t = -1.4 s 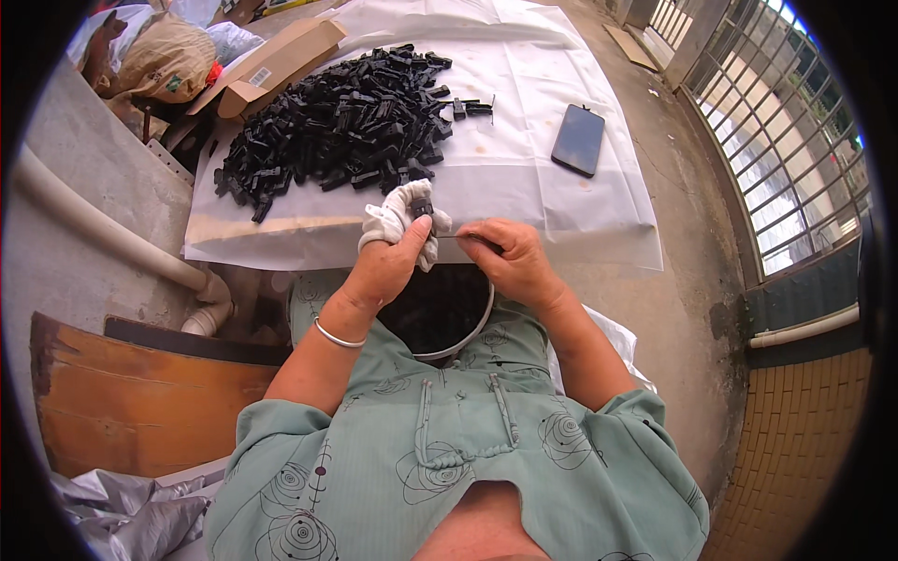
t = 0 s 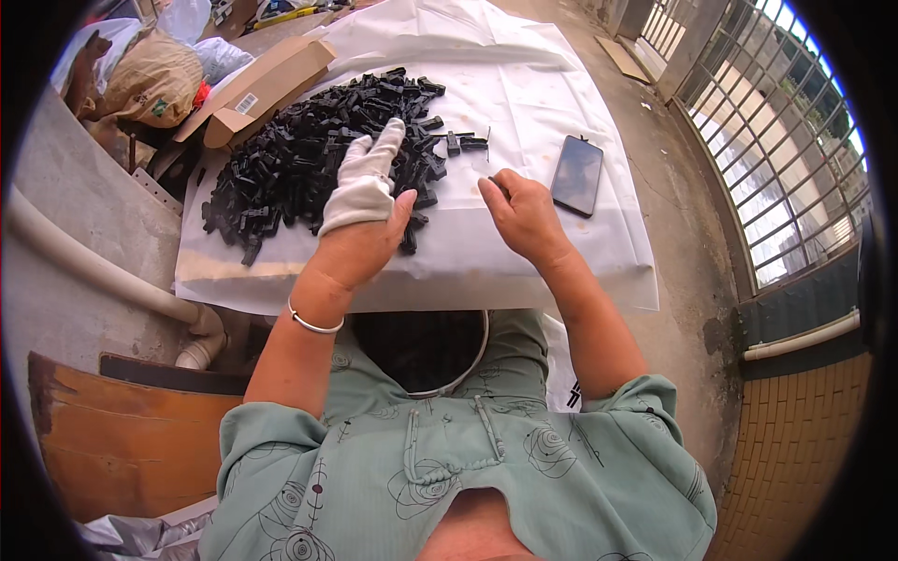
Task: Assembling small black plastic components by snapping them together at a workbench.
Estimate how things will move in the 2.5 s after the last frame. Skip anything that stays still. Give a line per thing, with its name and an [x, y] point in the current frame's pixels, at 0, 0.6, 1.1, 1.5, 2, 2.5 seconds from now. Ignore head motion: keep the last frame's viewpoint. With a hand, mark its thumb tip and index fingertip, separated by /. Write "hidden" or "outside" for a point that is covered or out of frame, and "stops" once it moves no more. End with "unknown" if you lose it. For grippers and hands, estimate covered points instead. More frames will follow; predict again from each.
black plastic clip with crosswise rod: [453, 143] [471, 166] [464, 214] stops
black plastic piece with metal pin: [476, 143] [491, 184] [502, 218] [501, 237] [499, 272] [495, 323]
left hand: [406, 197]/[403, 140] [383, 182]/[388, 141] [437, 264]/[441, 232] [473, 353]/[491, 335] [472, 346]/[471, 322] [466, 336]/[472, 309]
right hand: [478, 186]/[488, 197] [465, 176]/[490, 173] [506, 232]/[519, 219] [496, 326]/[499, 323] [481, 326]/[484, 322] [472, 303]/[490, 306]

